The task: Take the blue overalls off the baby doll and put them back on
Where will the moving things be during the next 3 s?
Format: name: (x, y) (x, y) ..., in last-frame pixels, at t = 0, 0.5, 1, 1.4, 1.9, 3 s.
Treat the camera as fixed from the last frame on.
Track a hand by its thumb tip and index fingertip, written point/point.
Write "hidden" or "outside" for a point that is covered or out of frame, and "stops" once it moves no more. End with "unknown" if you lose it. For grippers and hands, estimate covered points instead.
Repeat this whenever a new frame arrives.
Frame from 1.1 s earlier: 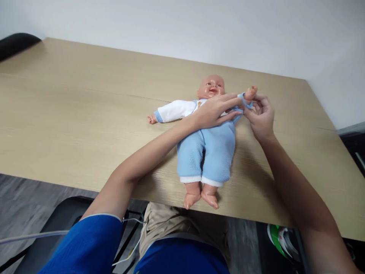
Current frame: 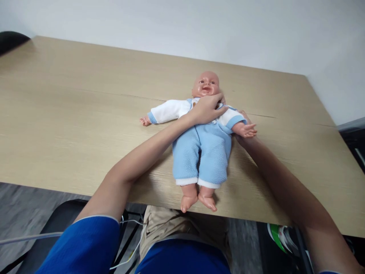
left hand: (226, 107)/(223, 107) (219, 103)/(225, 100) (220, 107)/(226, 103) (215, 107)/(222, 102) (220, 110)/(227, 105) (230, 133)/(239, 115)

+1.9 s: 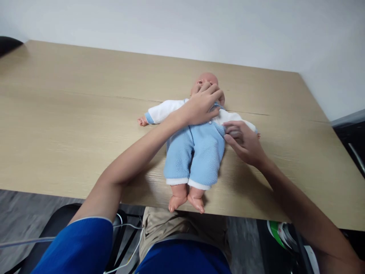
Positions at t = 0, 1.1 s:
left hand: (215, 109)/(221, 104) (226, 132)/(234, 113)
right hand: (228, 135)/(228, 125) (244, 132)/(256, 118)

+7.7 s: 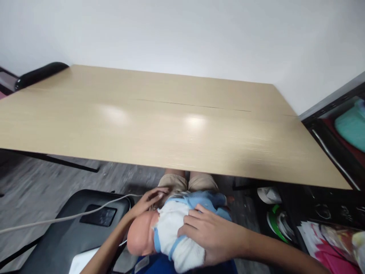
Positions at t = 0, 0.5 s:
right hand: (187, 259)/(175, 237) (188, 257)/(195, 263)

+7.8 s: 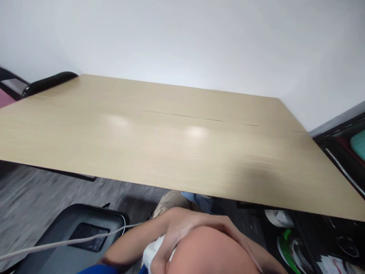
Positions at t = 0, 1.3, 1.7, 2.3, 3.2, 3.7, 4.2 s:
baby doll in white top: (197, 251) (219, 185) (212, 173) (205, 162) (204, 148) (205, 144) (205, 143)
right hand: (224, 257)/(219, 266) (254, 201)/(232, 193) unknown

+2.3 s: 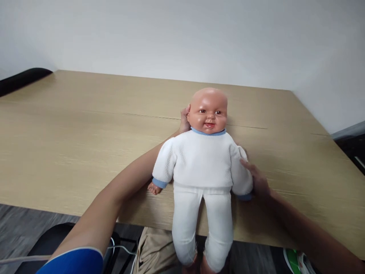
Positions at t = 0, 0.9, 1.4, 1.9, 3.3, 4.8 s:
baby doll in white top: (204, 174) (203, 153) (204, 148) (204, 147) (203, 146) (201, 141)
left hand: (185, 104)/(208, 103) (193, 92)/(203, 92) (191, 93)/(204, 94) (198, 95)/(207, 96) (203, 104)/(205, 102) (265, 153)/(251, 139)
right hand: (236, 157)/(225, 146) (228, 155)/(236, 145) (227, 154)/(235, 145) (227, 155)/(234, 146) (229, 157)/(236, 148) (234, 161)/(243, 142)

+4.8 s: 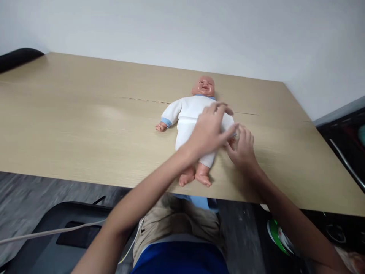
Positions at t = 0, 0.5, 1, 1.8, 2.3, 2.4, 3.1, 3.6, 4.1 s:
blue overalls with animal bib: (200, 202) (200, 202) (199, 220) (199, 228) (198, 237) (204, 238) (224, 140) (204, 121) (201, 112)
left hand: (249, 122)/(240, 115) (185, 202)/(182, 186) (193, 214)/(191, 208) (196, 224)/(194, 219) (200, 270)/(189, 208) outside/(200, 194) (251, 117)/(250, 111) (211, 120)/(201, 109) (209, 115)/(202, 108)
right hand: (225, 140)/(235, 124) (227, 210)/(222, 201) (205, 192)/(206, 188) (207, 226)/(205, 201) (213, 264)/(216, 250) (225, 255)/(219, 249) (246, 166)/(248, 149) (224, 119)/(231, 109) (221, 115)/(229, 109)

